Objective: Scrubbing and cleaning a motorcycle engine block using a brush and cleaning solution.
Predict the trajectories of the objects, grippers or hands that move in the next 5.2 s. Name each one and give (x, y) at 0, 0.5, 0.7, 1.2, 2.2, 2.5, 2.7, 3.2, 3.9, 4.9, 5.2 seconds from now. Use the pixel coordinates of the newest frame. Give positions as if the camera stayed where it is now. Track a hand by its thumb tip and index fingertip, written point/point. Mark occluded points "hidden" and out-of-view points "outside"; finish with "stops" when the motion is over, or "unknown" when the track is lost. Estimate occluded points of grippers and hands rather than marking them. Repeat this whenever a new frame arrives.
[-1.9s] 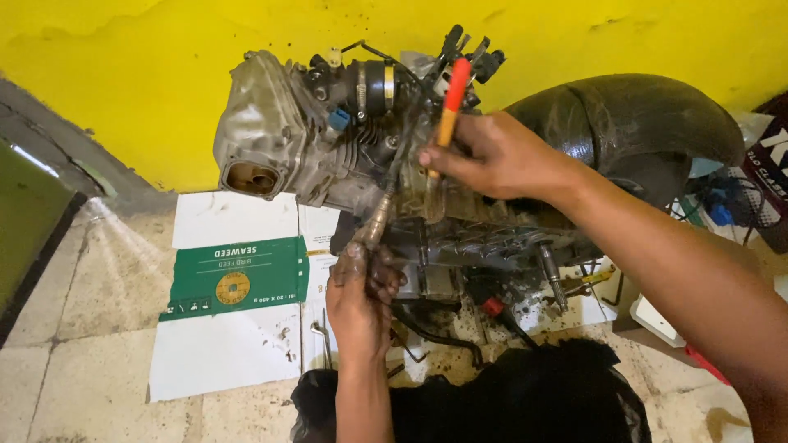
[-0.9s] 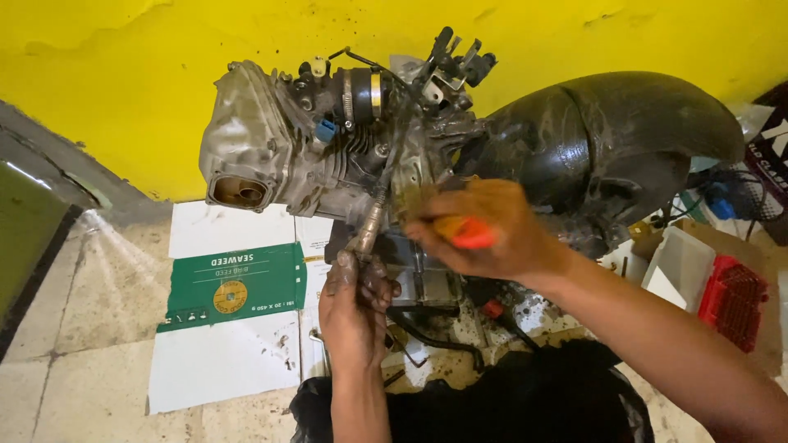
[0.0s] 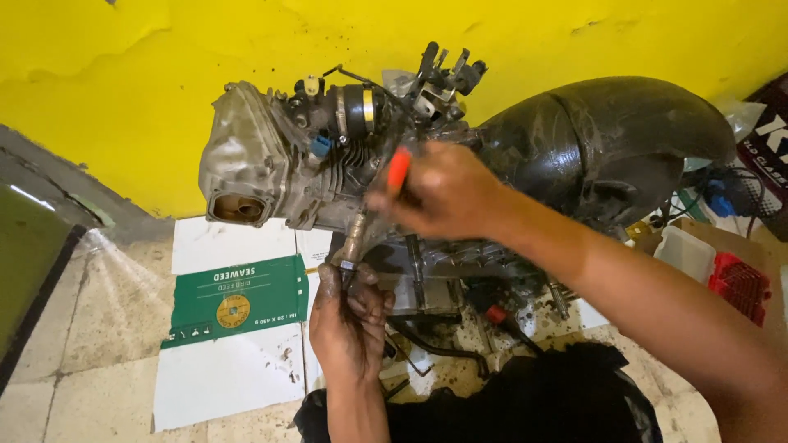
paintbrush with yellow and orange handle: (395, 180) (415, 150) (425, 142) (444, 174) (403, 205) (388, 214) (388, 200) (430, 201) (553, 277) (529, 289) (536, 295)
black cable with metal end fitting: (356, 236) (352, 234) (352, 231) (357, 230) (448, 258) (446, 256) (444, 255) (441, 253) (446, 242) stops
left hand: (326, 271)/(355, 252) (321, 268)/(354, 250) (321, 265)/(351, 240) (329, 266)/(355, 241) (458, 276)/(449, 265) (460, 273)/(448, 270) (454, 271)/(454, 258) (452, 271)/(461, 273) (441, 278)/(446, 254) (432, 255)/(468, 243) (448, 264)/(456, 259)
right hand: (377, 199)/(398, 198) (390, 162)/(393, 172) (393, 159)/(388, 155) (410, 196)/(402, 201) (388, 217)/(389, 203) (360, 221)/(366, 211) (371, 193)/(380, 200) (406, 203)/(402, 197) (516, 286)/(529, 261) (521, 287)/(511, 285) (521, 292)/(512, 294)

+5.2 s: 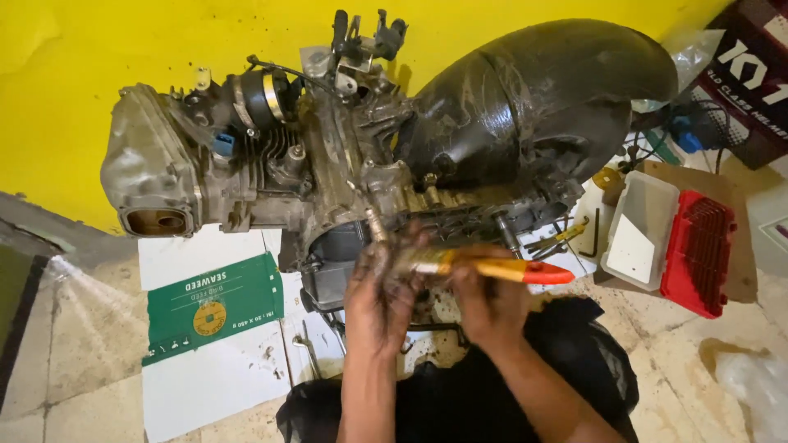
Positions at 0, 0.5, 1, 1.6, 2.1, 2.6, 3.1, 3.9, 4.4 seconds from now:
paintbrush with yellow and orange handle: (478, 265) (484, 300) (475, 288) (445, 325) (451, 310) (471, 314) (436, 318) (435, 309) (420, 192)
left hand: (383, 246)/(394, 238) (386, 246)/(404, 240) (402, 250)/(390, 240) (391, 252)/(381, 251) (370, 239)/(408, 234) (372, 242)/(404, 245) (364, 242)/(397, 231) (375, 244)/(389, 225) (371, 245)/(380, 237)
right hand: (461, 264)/(457, 267) (460, 297)/(459, 299) (453, 291)/(455, 272) (428, 326)/(426, 309) (436, 313)/(439, 295) (458, 316)/(459, 297) (412, 321)/(411, 307) (412, 309)/(409, 310) (390, 194)/(385, 190)

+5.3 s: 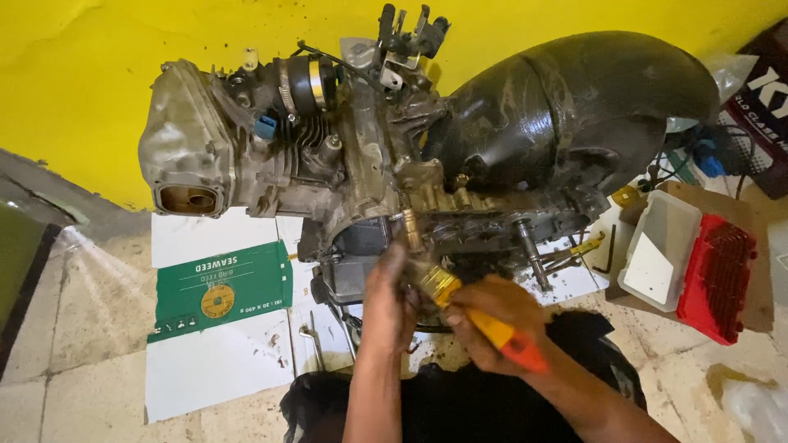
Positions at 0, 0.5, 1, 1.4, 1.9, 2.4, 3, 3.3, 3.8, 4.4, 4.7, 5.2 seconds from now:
paintbrush with yellow and orange handle: (473, 313) (480, 269) (471, 311) (459, 313) (451, 335) (499, 309) (514, 302) (501, 315) (562, 347) (546, 350) (407, 224) (319, 178)
black cable with metal end fitting: (411, 228) (408, 221) (396, 230) (391, 233) (396, 237) (396, 235) (402, 232) (411, 231) (487, 187) (414, 199) stops
left hand: (398, 247)/(423, 245) (426, 259)/(412, 238) (388, 263)/(409, 262) (381, 261)/(408, 285) (388, 256)/(420, 227) (392, 255)/(419, 244) (396, 252)/(422, 226) (400, 254)/(429, 232) (489, 227)/(463, 216) (447, 273)/(438, 253) (330, 266)/(326, 255) (322, 268)/(322, 255)
right hand: (455, 315)/(450, 300) (457, 260)/(458, 256) (446, 314)/(446, 298) (438, 317)/(429, 319) (437, 335)/(431, 323) (476, 311)/(469, 310) (498, 304)/(490, 297) (484, 318)/(477, 315) (551, 342)/(542, 334) (522, 355)/(518, 339) (385, 240)/(375, 207) (301, 201)/(308, 188)

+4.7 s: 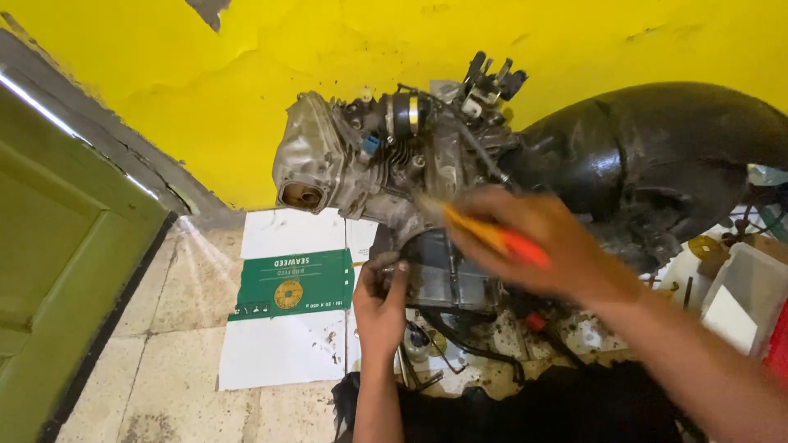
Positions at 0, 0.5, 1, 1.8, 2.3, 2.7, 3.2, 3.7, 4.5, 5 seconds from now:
paintbrush with yellow and orange handle: (480, 230) (410, 188) (409, 192) (420, 193) (421, 186) (475, 136) (457, 156) (438, 181) (446, 202) (429, 193)
right hand: (459, 242)/(455, 212) (392, 204)/(398, 195) (391, 201)/(392, 197) (407, 207)/(401, 205) (405, 207)/(406, 207) (446, 147)/(447, 141) (432, 169)/(441, 159) (413, 188)/(415, 179) (422, 198)/(430, 192) (413, 189)/(424, 186)

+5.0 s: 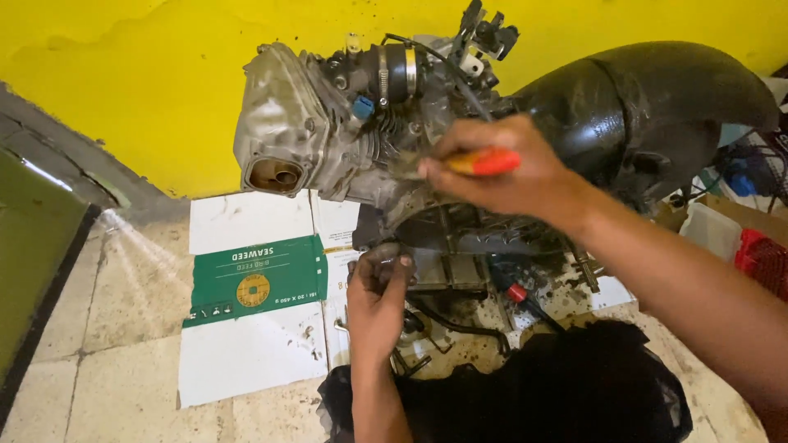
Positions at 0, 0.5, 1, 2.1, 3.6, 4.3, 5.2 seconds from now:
paintbrush with yellow and orange handle: (453, 164) (486, 142) (581, 283) (493, 338) stops
clear spray bottle with black nozzle: (412, 327) (412, 327) (412, 327) (418, 333) (435, 229) (427, 210) (463, 227)
left hand: (398, 257)/(394, 247) (392, 258)/(387, 245) (388, 255)/(375, 242) (334, 274)/(327, 270) (455, 289)/(424, 258) (445, 275)/(413, 240) (484, 301)/(454, 262)
right hand: (436, 158)/(447, 155) (448, 156)/(457, 153) (551, 290)/(551, 269) (401, 343)/(403, 297) (421, 128)/(420, 85) (394, 99)/(398, 63) (433, 126)/(430, 87)

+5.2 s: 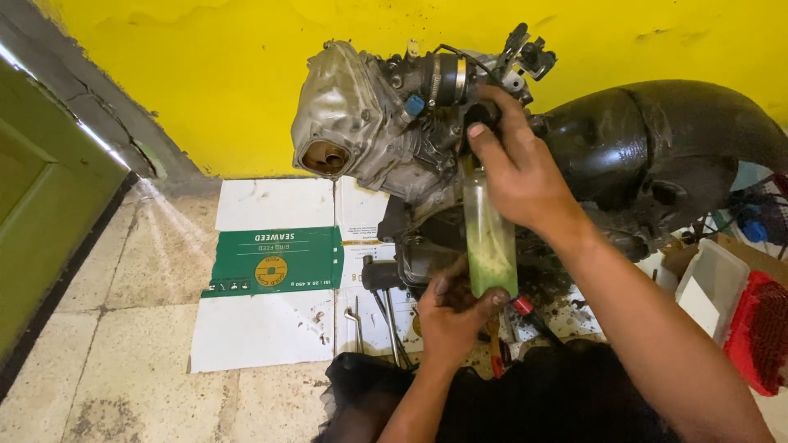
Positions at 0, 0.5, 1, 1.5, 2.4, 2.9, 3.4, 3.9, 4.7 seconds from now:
paintbrush with yellow and orange handle: (495, 347) (495, 347) (495, 347) (495, 347) (495, 347) (499, 345) (592, 229) (477, 136) (476, 158)
clear spray bottle with black nozzle: (488, 224) (484, 223) (459, 218) (464, 221) (320, 246) (325, 301) stops
left hand: (498, 296)/(471, 260) (503, 294)/(471, 260) (465, 280)/(440, 250) (471, 273)/(451, 252) (362, 279)/(325, 256) (349, 313)/(324, 308) (348, 333)/(297, 302) (353, 335)/(298, 304) (330, 332)/(272, 311)
right hand: (475, 126)/(473, 93) (466, 127)/(468, 94) (440, 120)/(448, 88) (455, 126)/(457, 96) (529, 349)/(510, 325) (509, 342)/(494, 327) (573, 250)/(588, 204) (461, 157)/(451, 149) (455, 174)/(454, 168)

